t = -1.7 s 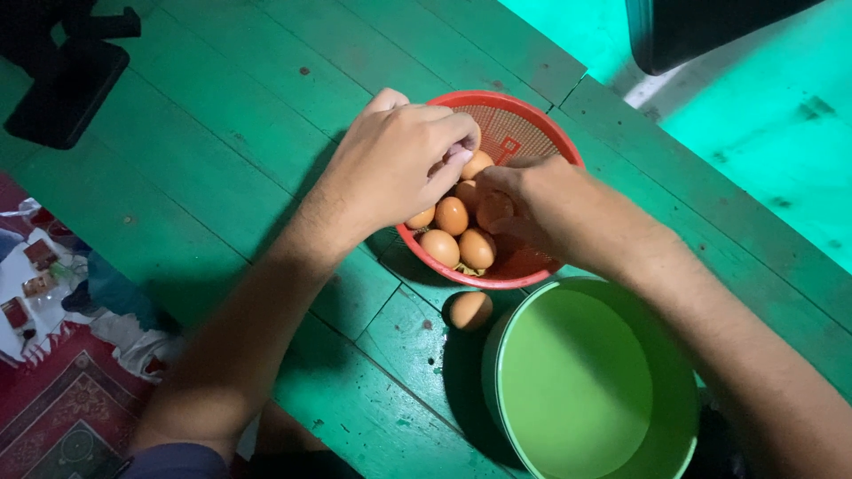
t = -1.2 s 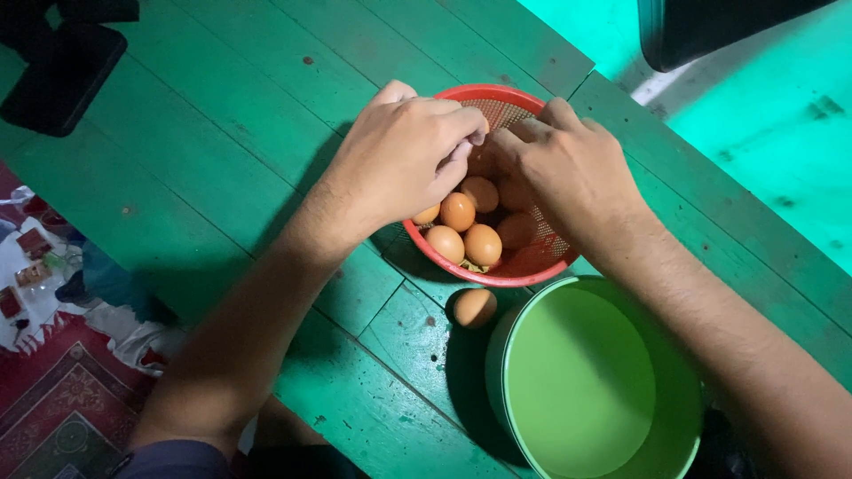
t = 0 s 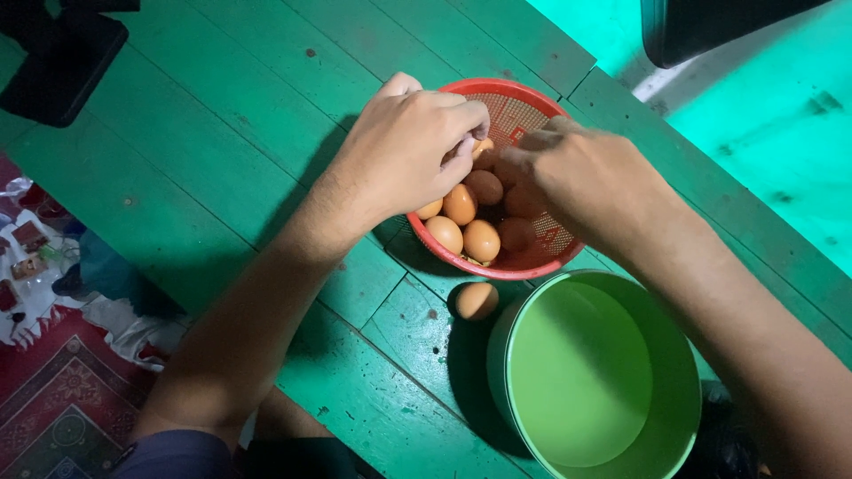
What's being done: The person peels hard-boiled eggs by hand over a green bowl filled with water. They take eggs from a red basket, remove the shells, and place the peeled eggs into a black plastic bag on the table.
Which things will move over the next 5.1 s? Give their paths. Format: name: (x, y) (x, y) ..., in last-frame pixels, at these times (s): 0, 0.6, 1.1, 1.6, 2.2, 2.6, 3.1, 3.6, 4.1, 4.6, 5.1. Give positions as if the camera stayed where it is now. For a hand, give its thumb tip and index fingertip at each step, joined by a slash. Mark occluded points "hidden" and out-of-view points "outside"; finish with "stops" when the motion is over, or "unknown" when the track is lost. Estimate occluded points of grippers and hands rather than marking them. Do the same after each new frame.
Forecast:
elongated light brown egg: hidden hidden hidden hidden (474, 133) (448, 136) stops
round light brown egg: hidden hidden hidden hidden hidden (433, 168) (425, 167) (424, 164) (426, 164) (475, 172) hidden
left hand: (468, 139)/(468, 140) (467, 139)/(465, 142) (467, 140)/(467, 141) (467, 141)/(470, 142) (453, 144)/(444, 139) (431, 184)/(435, 151) (438, 175)/(417, 135) (449, 174)/(412, 137) (444, 170)/(428, 139) (484, 183)/(473, 155) (552, 208)/(548, 187)
right hand: (526, 183)/(492, 162) (493, 203)/(462, 183) (502, 200)/(500, 205) (507, 197)/(487, 195) (519, 200)/(527, 194) (531, 183)/(533, 184) (459, 151)/(462, 122) (518, 147)/(500, 91) (519, 185)/(520, 186) (563, 214)/(546, 219) outside

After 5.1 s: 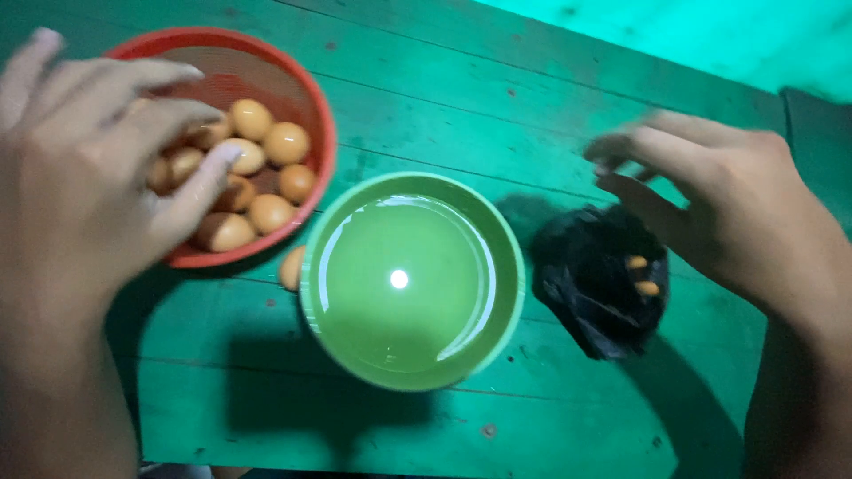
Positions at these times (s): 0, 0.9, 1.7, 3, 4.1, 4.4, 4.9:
brown egg: hidden (662, 289) (559, 229) (398, 240) hidden hidden hidden
left hand: (237, 143)/(209, 124) (646, 281)/(649, 275) (583, 263)/(544, 217) (419, 260)/(412, 220) (420, 271)/(408, 247) (434, 282)/(408, 247) (436, 277)/(406, 241)
right hand: (608, 185)/(599, 166) (659, 314)/(682, 264) (558, 265)/(567, 207) (417, 276)/(399, 226) (415, 287)/(406, 253) (427, 281)/(414, 255) (416, 295)/(412, 259)

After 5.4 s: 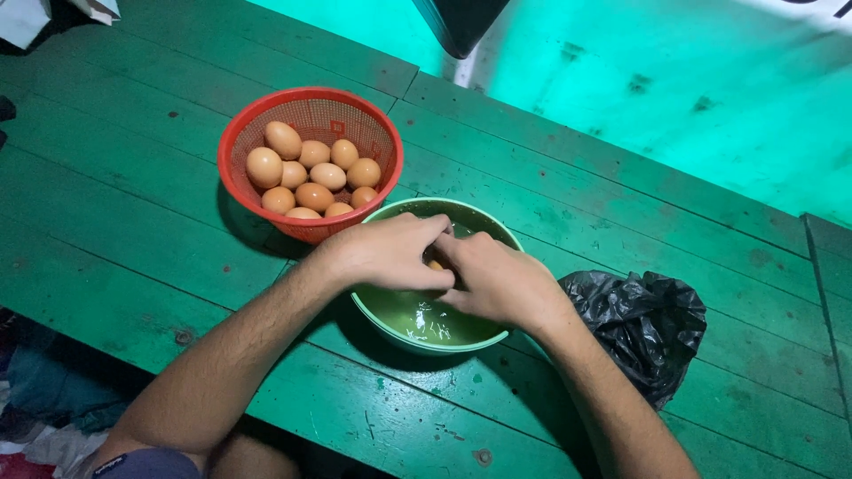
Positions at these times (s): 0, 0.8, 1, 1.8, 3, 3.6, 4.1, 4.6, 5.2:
brown egg: (435, 266) (433, 260) (434, 265) (441, 284) (434, 258) (433, 259) (436, 267) (439, 267) (436, 277)
left hand: (459, 281)/(440, 257) (451, 271)/(438, 255) (455, 269)/(441, 252) (454, 270)/(444, 248) (447, 267)/(444, 254) (446, 269)/(436, 255) (428, 265)/(437, 242) (436, 281)/(442, 242) (449, 300)/(444, 245)
right hand: (444, 295)/(442, 268) (433, 288)/(430, 260) (443, 287)/(442, 259) (445, 299)/(442, 252) (438, 289)/(434, 267) (436, 294)/(427, 258) (444, 287)/(432, 257) (444, 289)/(436, 261) (447, 302)/(429, 268)

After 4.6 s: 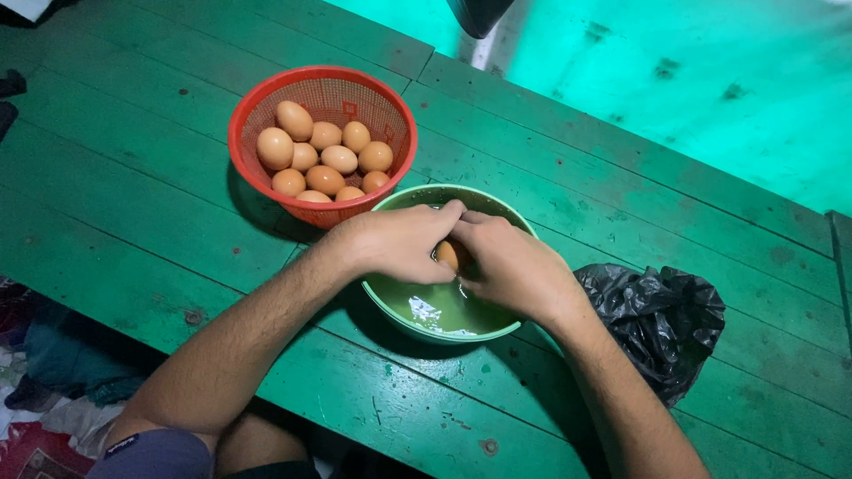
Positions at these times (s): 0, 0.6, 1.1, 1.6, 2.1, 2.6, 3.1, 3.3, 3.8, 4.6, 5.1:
brown egg: (449, 255) (446, 265) (439, 268) (440, 265) (445, 273) (441, 266) (437, 253) (452, 234) (439, 262) (437, 262) (444, 252)
left hand: (446, 269)/(452, 229) (458, 289)/(454, 233) (421, 282)/(454, 228) (428, 281)/(455, 227) (428, 291)/(459, 225) (452, 320)/(459, 239) (440, 280)/(440, 231) (443, 261)/(439, 220) (448, 274)/(419, 265) (445, 266)/(421, 268) (443, 268)/(420, 272)
right hand: (454, 278)/(446, 248) (457, 291)/(438, 256) (450, 282)/(445, 259) (449, 284)/(441, 256) (446, 298)/(429, 263) (438, 282)/(439, 264) (443, 231)/(452, 244) (441, 234)/(454, 243) (461, 270)/(473, 279) (458, 257)/(473, 271) (463, 221)/(468, 251)

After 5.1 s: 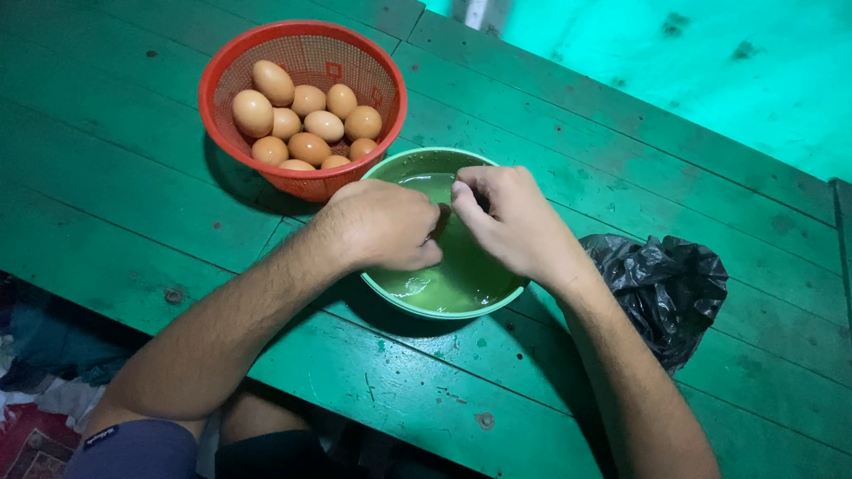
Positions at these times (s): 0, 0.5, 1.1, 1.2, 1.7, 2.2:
left hand: (437, 238)/(413, 243) (426, 238)/(424, 228) (444, 239)/(416, 236) (455, 230)/(423, 236) (419, 251)/(423, 225) (451, 242)/(430, 231)
right hand: (458, 186)/(465, 219) (451, 192)/(454, 221) (452, 188)/(450, 211) (451, 190)/(452, 204) (443, 208)/(456, 239) (439, 217)/(446, 201)

